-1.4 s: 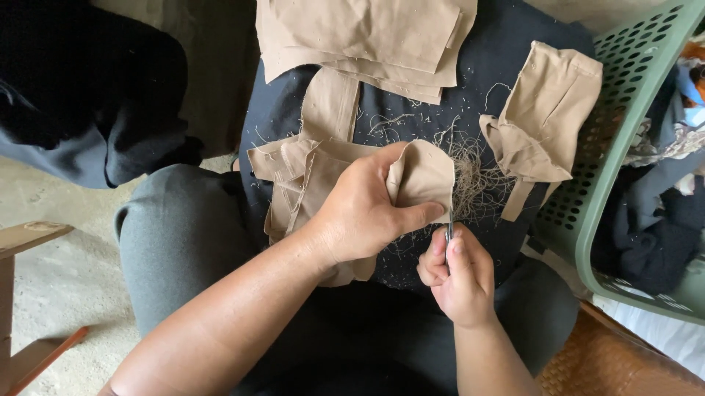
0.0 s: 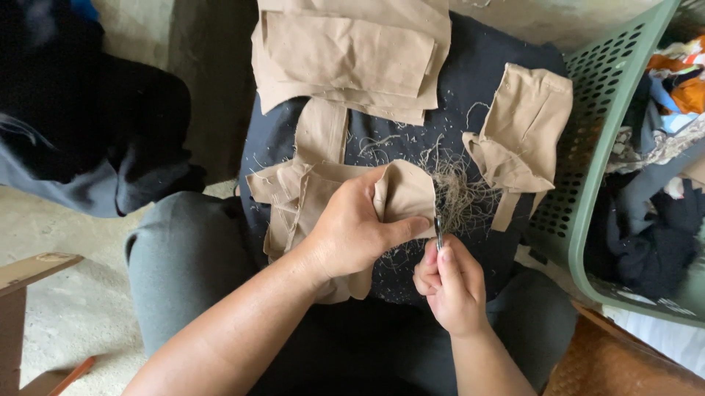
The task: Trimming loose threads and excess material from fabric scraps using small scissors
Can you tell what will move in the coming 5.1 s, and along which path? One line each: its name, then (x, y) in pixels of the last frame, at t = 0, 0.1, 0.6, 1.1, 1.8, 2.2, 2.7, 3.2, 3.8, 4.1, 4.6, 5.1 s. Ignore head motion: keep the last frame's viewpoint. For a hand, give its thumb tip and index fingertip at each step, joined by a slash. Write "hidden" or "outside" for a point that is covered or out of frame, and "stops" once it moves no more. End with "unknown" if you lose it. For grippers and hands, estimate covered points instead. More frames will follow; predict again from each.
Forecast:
tan fabric scrap: (403, 198) (405, 199) (409, 207) (406, 214) (418, 222) (420, 222) (418, 238) (420, 236) (421, 247) (422, 250) (420, 250) (420, 228)
small metal thread snips: (438, 229) (441, 225) (442, 231) (430, 257) (434, 260) stops
left hand: (421, 230)/(420, 203) (420, 227)/(416, 217) (423, 224)/(400, 237) (423, 230)/(418, 239) (432, 239)/(424, 249) (435, 238)/(426, 251) (433, 224)/(433, 239) (426, 219)/(424, 241) (431, 231)/(427, 249) (434, 234)/(431, 248) (433, 234)/(434, 243) (438, 237)/(434, 240)
right hand: (445, 249)/(428, 265) (450, 249)/(431, 262) (448, 253)/(428, 262) (438, 266)/(417, 279) (441, 267)/(422, 283) stops

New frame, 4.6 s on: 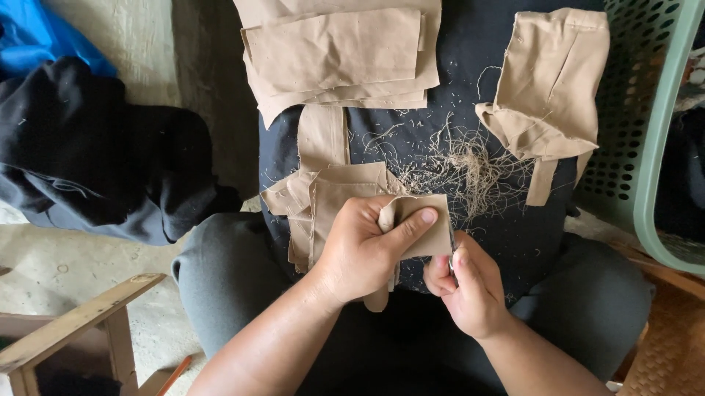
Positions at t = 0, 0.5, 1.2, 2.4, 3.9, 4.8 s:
tan fabric scrap: (416, 238) (412, 213) (411, 214) (414, 216) (413, 216) (426, 243)

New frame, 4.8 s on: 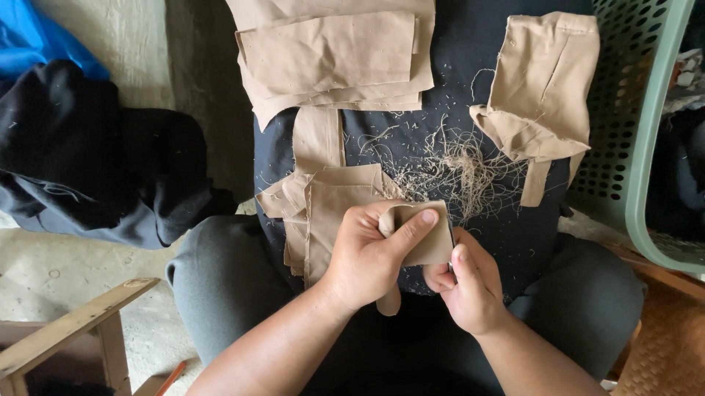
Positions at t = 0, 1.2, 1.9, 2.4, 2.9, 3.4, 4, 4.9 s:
small metal thread snips: (453, 240) (455, 233) (458, 232) (459, 231) (461, 230) (461, 230) (461, 228) (453, 226)
left hand: (428, 219)/(437, 220) (420, 213)/(435, 210) (425, 214)/(418, 249) (423, 215)/(408, 253) (429, 218)/(406, 258) (429, 219)/(411, 256) (432, 220)/(420, 254) (424, 205)/(427, 231)
right hand: (460, 246)/(437, 264) (461, 245)/(447, 268) (463, 243)/(438, 255) (465, 241)/(445, 258) (465, 242)/(443, 257) (467, 240)/(449, 259) (466, 240)/(447, 257) (457, 231)/(439, 250)

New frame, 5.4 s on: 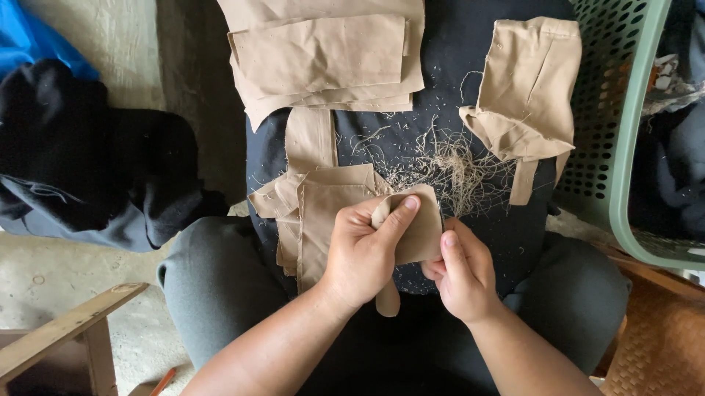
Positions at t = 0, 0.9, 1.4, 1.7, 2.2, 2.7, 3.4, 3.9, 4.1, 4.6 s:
tan fabric scrap: (414, 233) (395, 211) (383, 199) (382, 197) (385, 199) (385, 200) (386, 200) (387, 199) (397, 207) (433, 264)
small metal thread snips: (443, 225) (441, 243) (445, 238) (441, 241) (437, 237) (437, 235) (436, 235) (449, 232) (475, 214) (508, 215)
left hand: (417, 203)/(413, 239) (376, 183)/(353, 222) (412, 216)/(397, 171) (409, 214)/(395, 171) (409, 215)/(396, 171) (411, 217)/(400, 173) (411, 217)/(400, 173) (412, 217)/(400, 172) (418, 224)/(412, 183) (444, 278)/(451, 214)
right hand: (450, 229)/(433, 257) (452, 245)/(432, 266) (458, 241)/(432, 260) (453, 244)/(430, 265) (448, 245)/(429, 262) (448, 243)/(430, 264) (446, 243)/(430, 263) (460, 234)/(436, 250) (477, 227)/(455, 228) (448, 250)/(494, 233)

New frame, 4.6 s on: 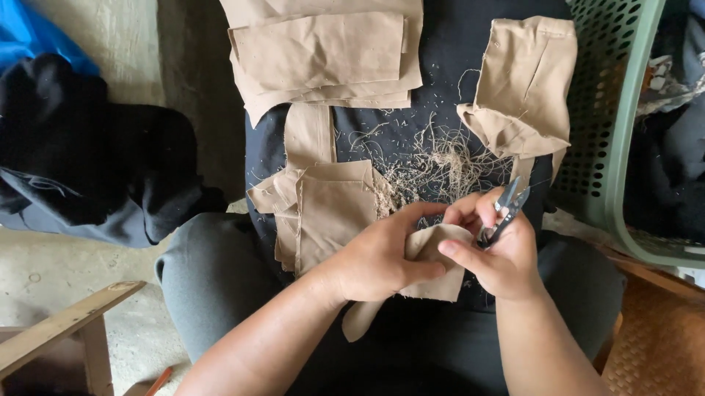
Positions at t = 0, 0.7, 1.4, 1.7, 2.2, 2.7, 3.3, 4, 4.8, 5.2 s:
tan fabric scrap: (430, 262) (418, 263) (416, 270) (418, 274) (412, 251) (393, 255) (405, 239) (410, 230) (400, 232) (403, 227)
small metal thread snips: (503, 213) (559, 187) (528, 201) (501, 208) (506, 207) (505, 204) (501, 212) (525, 204) (555, 197) (516, 210)
left hand: (440, 275)/(448, 212) (408, 278)/(401, 267) (408, 291)/(392, 282) (409, 297)/(389, 291) (404, 276)/(397, 253) (392, 281)/(390, 264) (398, 246)/(396, 240) (400, 233)/(396, 239) (401, 248)/(398, 247) (404, 236)/(399, 239)
right hand: (445, 248)/(490, 231) (507, 189)/(530, 199) (470, 200)/(489, 205) (437, 224)/(472, 236) (453, 236)/(494, 228) (453, 234)/(489, 223) (444, 233)/(484, 232) (468, 216)/(504, 225) (495, 195)/(530, 213) (450, 225)/(491, 228)

